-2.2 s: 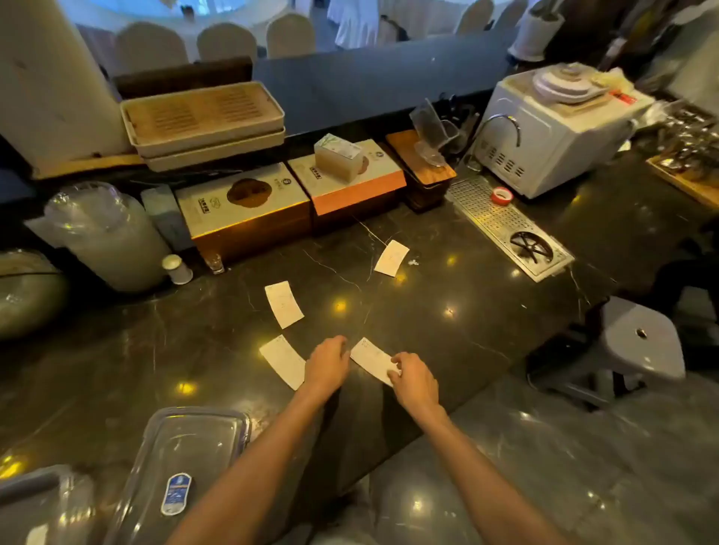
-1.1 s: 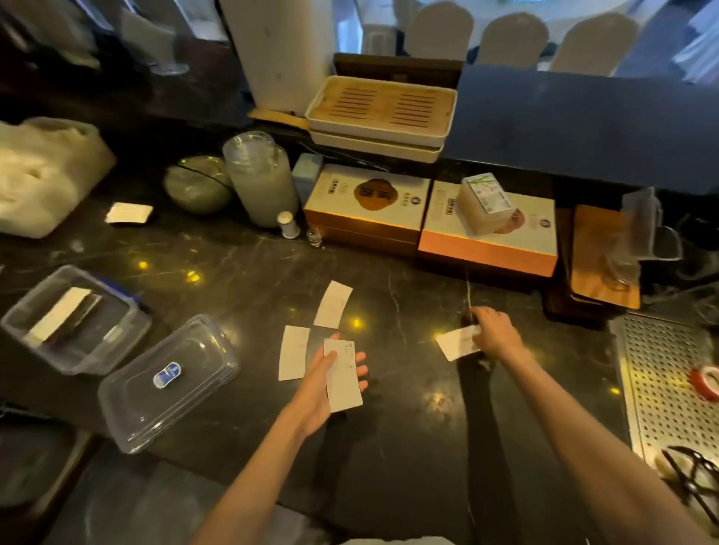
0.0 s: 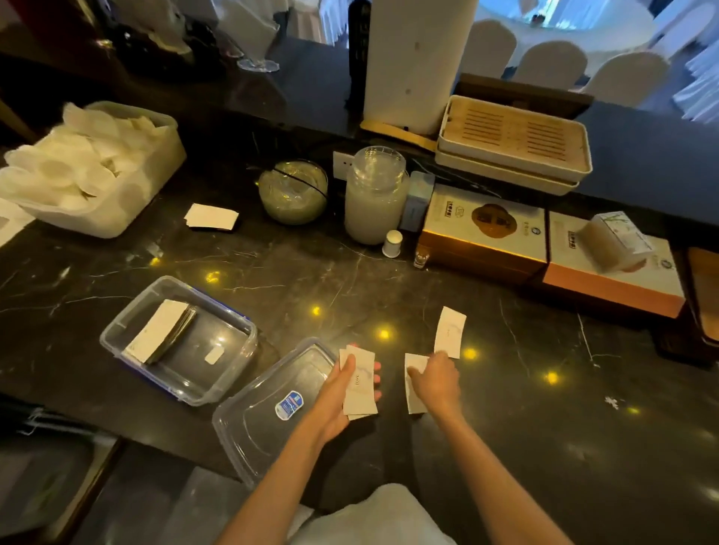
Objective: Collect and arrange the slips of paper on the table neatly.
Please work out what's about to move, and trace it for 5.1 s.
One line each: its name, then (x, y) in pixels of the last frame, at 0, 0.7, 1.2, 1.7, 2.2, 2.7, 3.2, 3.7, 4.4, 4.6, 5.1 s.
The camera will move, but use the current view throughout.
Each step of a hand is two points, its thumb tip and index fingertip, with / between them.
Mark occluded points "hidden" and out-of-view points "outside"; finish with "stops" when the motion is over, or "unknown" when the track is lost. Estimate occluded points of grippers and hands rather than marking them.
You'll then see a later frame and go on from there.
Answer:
white paper slip: (417, 383) (382, 353) (352, 352) (364, 354) hidden hidden hidden hidden hidden hidden hidden
white paper slip: (449, 331) (449, 331) (449, 327) (484, 352) (356, 368) (282, 415) (184, 426) (61, 268) (205, 209) hidden hidden
left hand: (356, 360)/(364, 353) (393, 336)/(390, 331) (358, 348)/(358, 322) (366, 328)/(368, 323) (362, 358)/(362, 336) (253, 416)/(260, 388) (144, 439)/(137, 408) (13, 259)/(9, 236) (163, 195)/(165, 188) (181, 203)/(180, 196) (202, 215)/(190, 206)
right hand: (413, 369)/(431, 362) (379, 356)/(384, 353) (434, 334)/(464, 332) (478, 361)/(478, 358) (363, 379)/(394, 361) (291, 451)/(305, 423) (185, 456)/(212, 413) (54, 272)/(74, 250) (186, 208)/(197, 184) (206, 214)/(199, 201) (214, 218)/(206, 201)

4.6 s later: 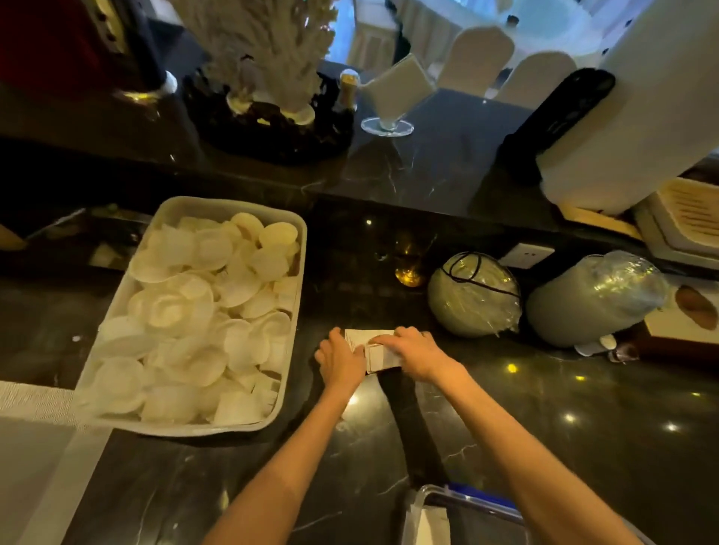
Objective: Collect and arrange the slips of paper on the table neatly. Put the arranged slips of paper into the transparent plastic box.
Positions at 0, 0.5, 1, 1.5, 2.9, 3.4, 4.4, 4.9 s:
stack of white paper slips: (374, 348) (374, 339) (374, 345) (376, 365) (375, 359) (394, 399) outside outside
left hand: (357, 345)/(338, 329) (376, 351)/(338, 333) (375, 363)/(352, 329) (376, 381)/(361, 346) (366, 371)/(371, 346) (392, 418)/(383, 397) outside/(514, 534) outside
right hand: (400, 358)/(373, 335) (389, 350)/(368, 326) (386, 362)/(383, 327) (391, 377)/(380, 340) (399, 349)/(395, 342) (409, 395)/(411, 367) outside/(556, 525) outside/(566, 544)

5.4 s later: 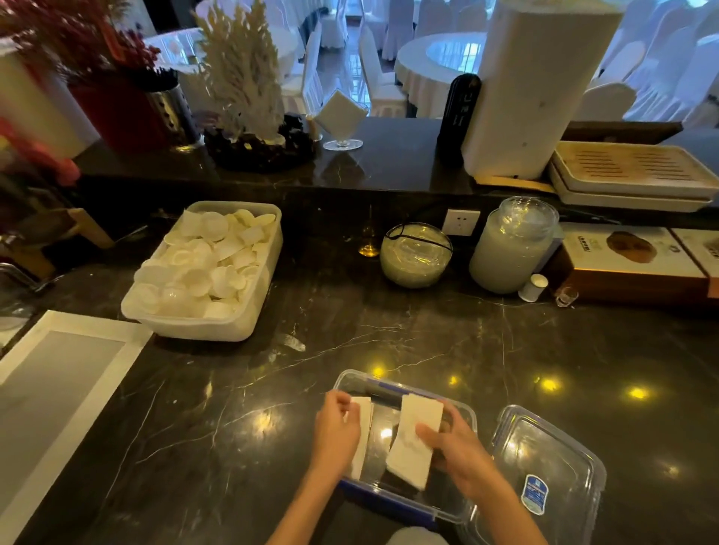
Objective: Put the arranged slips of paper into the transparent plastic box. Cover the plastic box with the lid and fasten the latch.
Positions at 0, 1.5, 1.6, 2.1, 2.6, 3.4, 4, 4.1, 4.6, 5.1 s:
stack of white paper slips: (415, 439) (402, 443) (402, 445) (395, 437) (394, 446) stops
clear plastic lid with blue sticker: (536, 490) (536, 490) (536, 490) (536, 490) (536, 490) (536, 490) (523, 497) (538, 517) (540, 462) (385, 434)
left hand: (358, 404)/(358, 402) (399, 442)/(395, 432) (400, 445)/(397, 435) (398, 446)/(394, 436) (380, 426)/(383, 417) (360, 412)/(356, 389) (528, 464)/(509, 420) (534, 472)/(517, 434) (473, 379)/(483, 396) (316, 414)/(313, 414)
right hand: (418, 430)/(426, 404) (417, 443)/(405, 436) (413, 443)/(402, 433) (396, 441)/(389, 436) (415, 445)/(407, 430) (515, 478)/(507, 473) outside outside (626, 535)/(627, 527) (457, 408)/(462, 393)

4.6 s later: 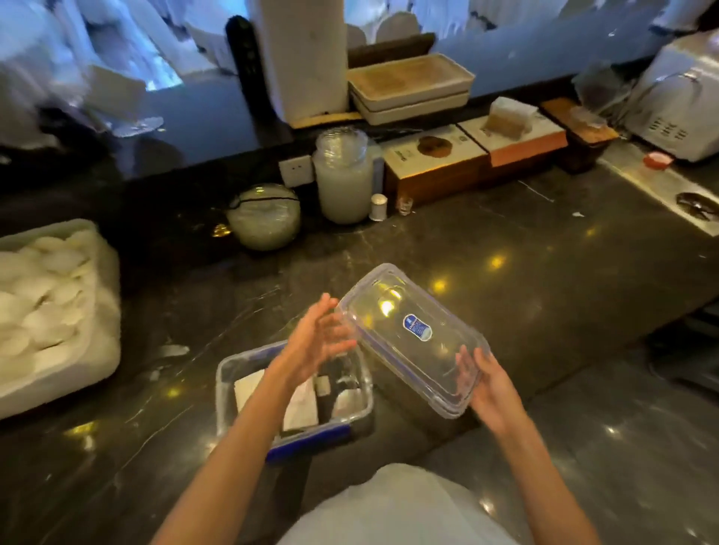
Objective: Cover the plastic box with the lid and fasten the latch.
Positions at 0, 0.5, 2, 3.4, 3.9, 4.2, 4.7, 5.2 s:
stack of white paper slips: (300, 405) (300, 405) (297, 370) (281, 353) stops
clear plastic box with blue latches: (294, 397) (294, 397) (295, 373) (278, 358) stops
clear plastic lid with blue sticker: (415, 337) (282, 386) (291, 365) (274, 350) stops
left hand: (332, 296)/(348, 307) (211, 400)/(210, 402) (247, 347)/(237, 329) (251, 378)/(233, 367) (249, 378)/(236, 363) stops
right hand: (475, 354)/(473, 348) (333, 328)/(337, 314) (325, 380)/(371, 334) (305, 338)/(323, 325) (307, 337)/(323, 324) (305, 336)/(321, 329) stops

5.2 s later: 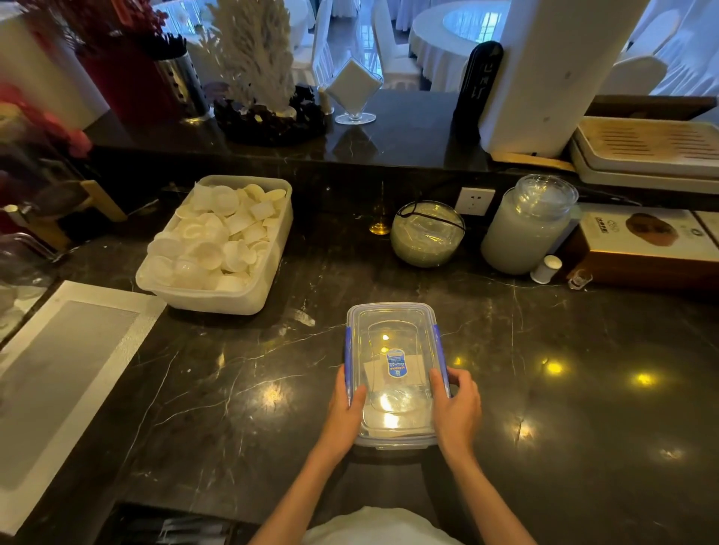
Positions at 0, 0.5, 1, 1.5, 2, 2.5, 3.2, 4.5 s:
stack of white paper slips: (394, 373) (394, 383) (396, 385) (392, 370) (376, 340) (349, 278) (339, 254) (336, 266)
clear plastic box with blue latches: (394, 378) (390, 386) (394, 386) (392, 373) (376, 340) (348, 276) (337, 253) (335, 265)
clear plastic lid with blue sticker: (394, 370) (393, 379) (395, 378) (393, 365) (378, 335) (351, 276) (338, 254) (335, 257)
left hand: (366, 383)/(355, 360) (427, 430)/(421, 424) (343, 399)/(309, 387) (359, 387)/(344, 347) (374, 395)/(361, 349) (341, 326)/(335, 282) (315, 297)/(322, 258) (312, 246)/(304, 249)
right hand: (434, 372)/(443, 372) (414, 338)/(413, 330) (443, 386)/(465, 360) (438, 383)/(469, 358) (394, 387)/(418, 345) (358, 324)/(378, 285) (349, 297)/(365, 258) (380, 234)/(388, 240)

